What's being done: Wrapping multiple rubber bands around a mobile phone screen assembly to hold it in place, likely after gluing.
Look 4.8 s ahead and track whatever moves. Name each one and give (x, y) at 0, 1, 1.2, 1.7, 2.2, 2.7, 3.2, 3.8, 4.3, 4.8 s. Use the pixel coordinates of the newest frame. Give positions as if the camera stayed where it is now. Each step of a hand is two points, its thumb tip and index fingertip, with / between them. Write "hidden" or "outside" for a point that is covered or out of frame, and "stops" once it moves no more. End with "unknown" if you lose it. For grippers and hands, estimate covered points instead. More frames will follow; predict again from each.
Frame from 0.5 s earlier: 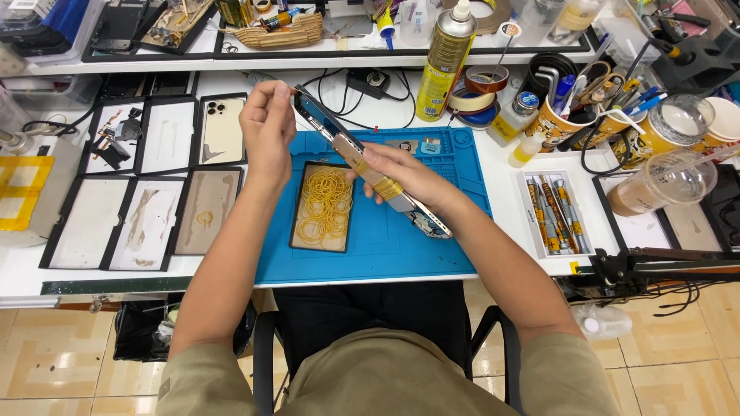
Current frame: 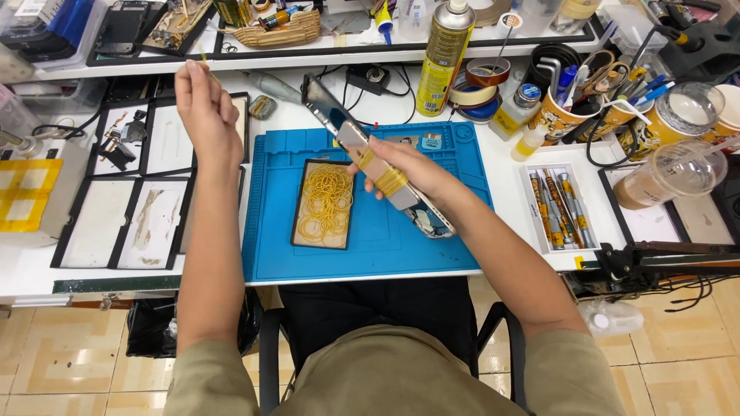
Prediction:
yellow rubber band: (205, 62) (324, 192) (324, 198) hidden hidden hidden hidden hidden hidden hidden
yellow rubber band: hidden hidden hidden hidden (368, 148) (368, 147) (362, 145) (209, 79) (268, 138) (323, 192)
left hand: (196, 69)/(211, 79) (334, 186)/(329, 198) (333, 194)/(328, 205) (330, 183)/(321, 178) (361, 151)/(360, 143) (361, 150)/(361, 145) (351, 139)/(353, 140) (195, 74)/(207, 81) (311, 137)/(316, 154) (327, 185)/(327, 194)
right hand: (370, 143)/(345, 148) (375, 126)/(357, 140) (374, 127)/(357, 140) (373, 127)/(358, 139) (372, 130)/(357, 133) (373, 132)/(358, 130) (374, 131)/(357, 130) (362, 162)/(337, 156) (380, 124)/(361, 131) (377, 127)/(361, 130)

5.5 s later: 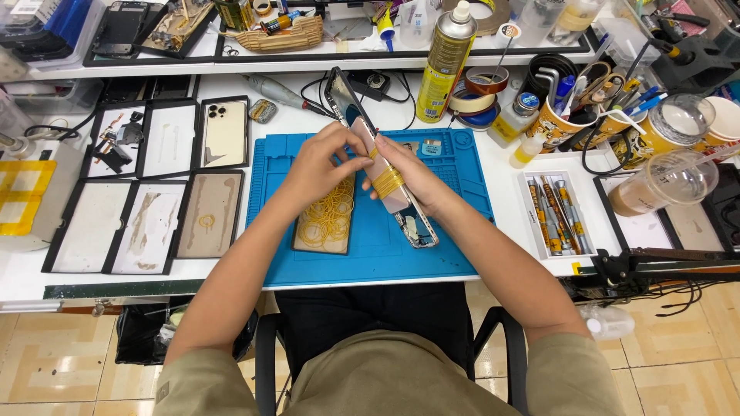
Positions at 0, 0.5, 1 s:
left hand: (367, 160)/(364, 145) (366, 157)/(358, 139) (350, 137)/(331, 122)

